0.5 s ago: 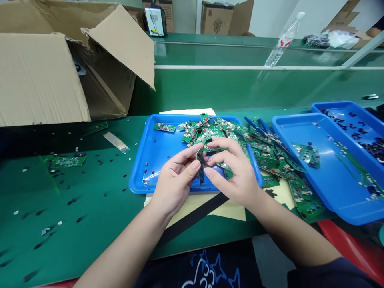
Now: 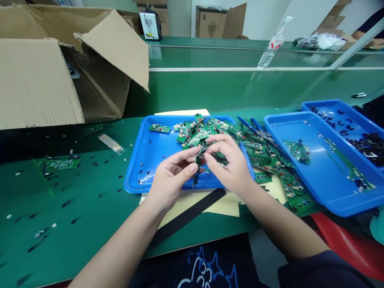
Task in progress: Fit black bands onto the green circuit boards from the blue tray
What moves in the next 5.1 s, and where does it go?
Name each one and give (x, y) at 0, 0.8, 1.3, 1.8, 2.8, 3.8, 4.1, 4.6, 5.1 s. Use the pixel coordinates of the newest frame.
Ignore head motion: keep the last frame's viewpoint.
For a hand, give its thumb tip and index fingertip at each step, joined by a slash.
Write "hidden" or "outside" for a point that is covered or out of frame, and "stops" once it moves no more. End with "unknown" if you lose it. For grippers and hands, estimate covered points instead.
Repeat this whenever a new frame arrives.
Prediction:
green circuit board: (197, 168) (202, 165) (192, 159) (198, 164) (195, 179) hidden hidden hidden hidden
thin black foam band: (217, 158) (214, 154) (242, 194) (243, 212) (219, 153) (322, 118) (301, 114) (198, 139) (186, 150)
left hand: (201, 166)/(200, 149) (204, 176)/(206, 152) (193, 166)/(200, 149) (195, 169)/(206, 155) (201, 163)/(210, 168) (190, 168)/(196, 156) (187, 171)/(191, 159) (189, 166)/(204, 153) (204, 177)/(200, 165)
right hand: (207, 155)/(207, 160) (211, 160)/(213, 161) (214, 170)/(212, 168) (201, 172)/(210, 180) (206, 162)/(208, 141) (306, 134)/(322, 120) (293, 125)/(311, 117) (207, 149)/(207, 141) (205, 167)/(205, 148)

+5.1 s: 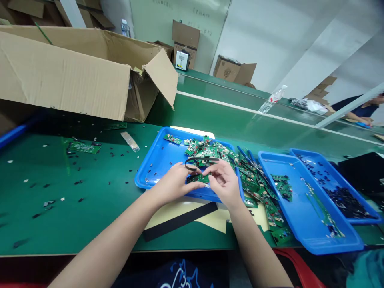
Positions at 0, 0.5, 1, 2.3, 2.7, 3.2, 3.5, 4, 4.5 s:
thin black foam band: (197, 160) (216, 177) (202, 169) (213, 190) (215, 186) (212, 206) (217, 210) (214, 208) (212, 184)
green circuit board: (198, 179) (180, 159) (190, 171) (195, 184) (193, 187) (194, 192) (194, 192) (196, 193) (195, 187)
left hand: (206, 186)/(203, 176) (190, 159)/(189, 159) (204, 176)/(193, 183) (205, 176)/(212, 175) (202, 179)/(203, 183) (203, 183)/(205, 189) (205, 183)/(204, 191) (206, 179)/(204, 192) (204, 173)/(206, 186)
right hand: (209, 178)/(212, 162) (227, 168)/(224, 168) (207, 175)/(199, 164) (215, 171)/(215, 173) (206, 180)/(205, 183) (206, 182)/(207, 186) (207, 184)/(208, 189) (205, 181)/(209, 186) (210, 176)/(209, 174)

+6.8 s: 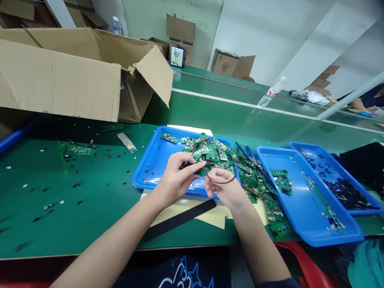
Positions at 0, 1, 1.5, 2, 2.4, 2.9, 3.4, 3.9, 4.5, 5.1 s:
thin black foam band: (222, 182) (223, 195) (203, 193) (210, 195) (208, 183) (211, 170) (211, 169) (221, 190) (223, 194) (210, 164)
green circuit board: (193, 168) (202, 177) (198, 169) (203, 174) (201, 178) (202, 172) (198, 174) (200, 171) (202, 179) (204, 176)
left hand: (198, 174)/(207, 165) (201, 182)/(210, 170) (200, 175)/(204, 161) (203, 181)/(209, 168) (205, 181)/(210, 171) (202, 179)/(208, 170) (201, 179)/(207, 168) (197, 175)/(207, 169) (202, 182)/(210, 173) (207, 181)/(205, 176)
right hand: (208, 175)/(209, 183) (203, 183)/(207, 190) (205, 175)/(204, 177) (203, 177)/(205, 181) (210, 174)/(210, 177) (215, 171)/(212, 172) (210, 178)/(209, 180) (207, 177)/(206, 184) (202, 184)/(208, 192) (207, 175)/(210, 159)

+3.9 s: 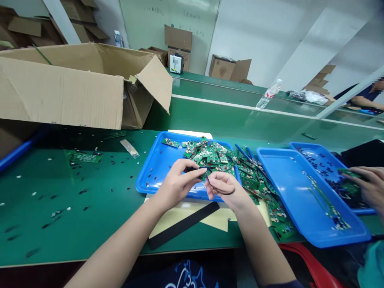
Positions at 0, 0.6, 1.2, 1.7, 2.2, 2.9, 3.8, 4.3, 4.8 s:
thin black foam band: (222, 192) (224, 196) (211, 167) (294, 163) (225, 133) (214, 153) (211, 172) (206, 171) (219, 171)
green circuit board: (201, 174) (203, 182) (205, 179) (247, 180) (284, 181) stops
green circuit board: hidden hidden hidden hidden hidden (199, 182) (192, 174) (193, 173) (193, 182)
left hand: (198, 178)/(208, 172) (203, 185)/(211, 176) (209, 184)/(206, 179) (200, 174)/(201, 170) (200, 176)/(202, 172) (203, 174)/(206, 185) (204, 180)/(194, 184) (203, 177)/(198, 179) (203, 173)/(204, 183)
right hand: (208, 179)/(207, 187) (203, 187)/(209, 194) (208, 177)/(210, 162) (286, 174)/(301, 165) (214, 164)/(227, 140) (212, 177)/(215, 154) (209, 176)/(201, 176) (207, 174)/(207, 177) (222, 167)/(221, 169)

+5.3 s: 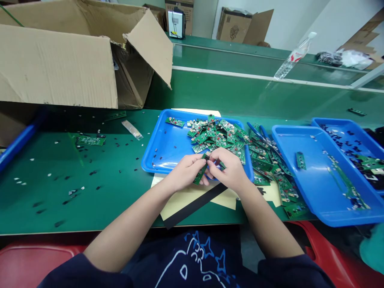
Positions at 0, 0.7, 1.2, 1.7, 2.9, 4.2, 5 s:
thin black foam band: (216, 164) (216, 157) (223, 156) (217, 148) hidden (226, 146) (220, 158)
green circuit board: (201, 170) (200, 165) (203, 167) (209, 155) hidden (206, 155) (205, 150)
left hand: (209, 161)/(210, 171) (206, 152)/(208, 161) (209, 157)/(207, 175) (207, 157)/(216, 160) (205, 158)/(213, 156) (202, 153)/(212, 149) (202, 155)/(210, 141)
right hand: (210, 162)/(212, 168) (211, 159)/(211, 155) (216, 154)/(213, 156) (216, 154)/(216, 155) (211, 150)/(209, 159) (214, 152)/(212, 153) (218, 157)/(214, 147)

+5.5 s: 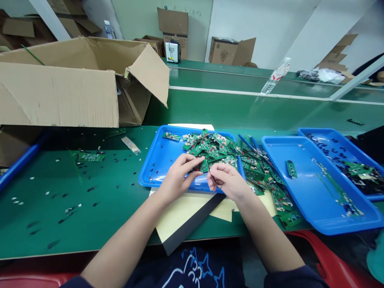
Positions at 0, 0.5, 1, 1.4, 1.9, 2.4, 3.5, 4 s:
thin black foam band: (215, 181) (214, 180) (211, 156) (212, 166) (214, 181) (211, 166) (209, 166) (217, 157)
left hand: (200, 171)/(207, 158) (203, 175)/(208, 162) (200, 169)/(203, 157) (202, 171)/(206, 159) (203, 173)/(207, 160) (203, 173)/(207, 158) (206, 175)/(211, 168) (206, 178)/(209, 169)
right hand: (210, 170)/(211, 179) (206, 172)/(209, 178) (207, 169)/(213, 147) (206, 170)/(208, 174) (207, 171)/(211, 178) (206, 169)/(206, 165) (209, 167)/(209, 169) (222, 161)/(226, 148)

